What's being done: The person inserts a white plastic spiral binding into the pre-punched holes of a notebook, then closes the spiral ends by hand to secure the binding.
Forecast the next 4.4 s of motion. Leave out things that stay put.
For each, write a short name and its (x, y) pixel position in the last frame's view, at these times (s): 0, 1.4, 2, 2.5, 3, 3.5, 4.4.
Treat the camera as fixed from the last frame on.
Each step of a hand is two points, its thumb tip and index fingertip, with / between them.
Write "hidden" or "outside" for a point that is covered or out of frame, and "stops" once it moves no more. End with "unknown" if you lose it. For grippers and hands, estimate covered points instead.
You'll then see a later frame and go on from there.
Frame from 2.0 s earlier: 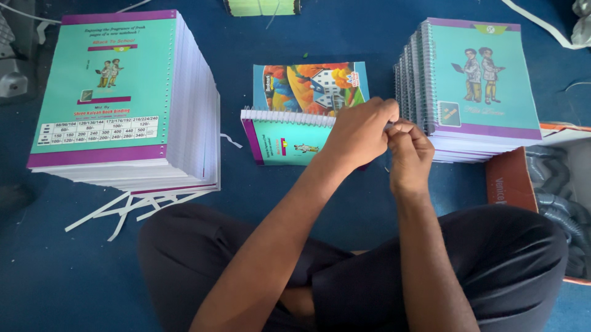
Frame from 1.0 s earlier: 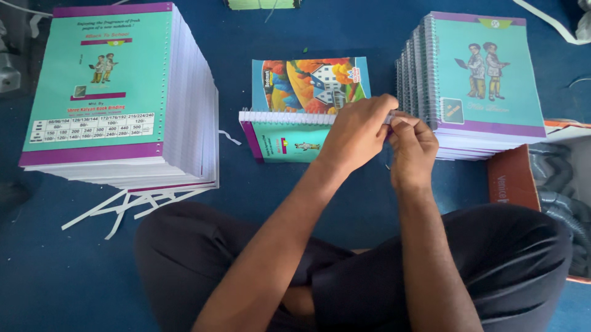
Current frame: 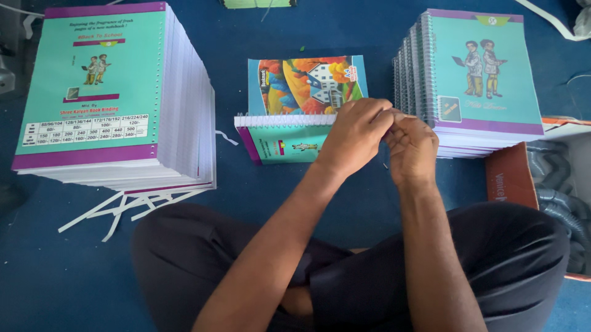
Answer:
teal and purple notebook with white spiral binding: (309, 137) (308, 135) (315, 137) (321, 146) (349, 130) (347, 141) (325, 154)
left hand: (383, 125)/(390, 119) (379, 126)/(380, 107) (319, 120)/(326, 107) (319, 128)/(311, 119) (357, 106)/(334, 104) (345, 105)/(363, 84) (312, 149)/(310, 132)
right hand: (405, 118)/(393, 115) (388, 132)/(385, 108) (372, 133)/(375, 122) (390, 124)/(413, 109) (374, 137)/(341, 136) (356, 146)/(330, 148) (406, 131)/(386, 123)

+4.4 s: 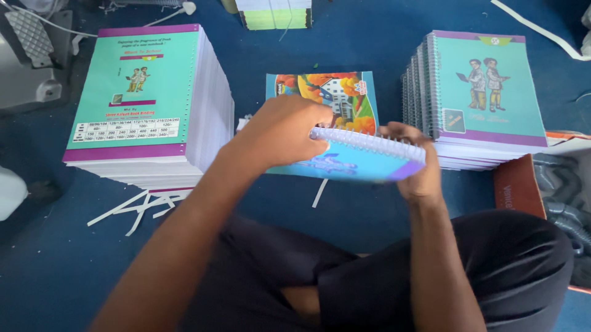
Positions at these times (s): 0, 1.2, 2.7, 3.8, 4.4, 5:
teal and purple notebook with white spiral binding: (334, 154) (321, 150) stops
left hand: (322, 145)/(321, 130) (363, 140)/(372, 117) (390, 143)/(388, 130) (392, 143)/(392, 131) (389, 140)/(388, 138) (393, 136)/(394, 130)
right hand: (411, 136)/(392, 128) (380, 153)/(378, 139) (407, 143)/(401, 138) (401, 140)/(396, 141) (400, 140)/(397, 143) (403, 136)/(398, 134)

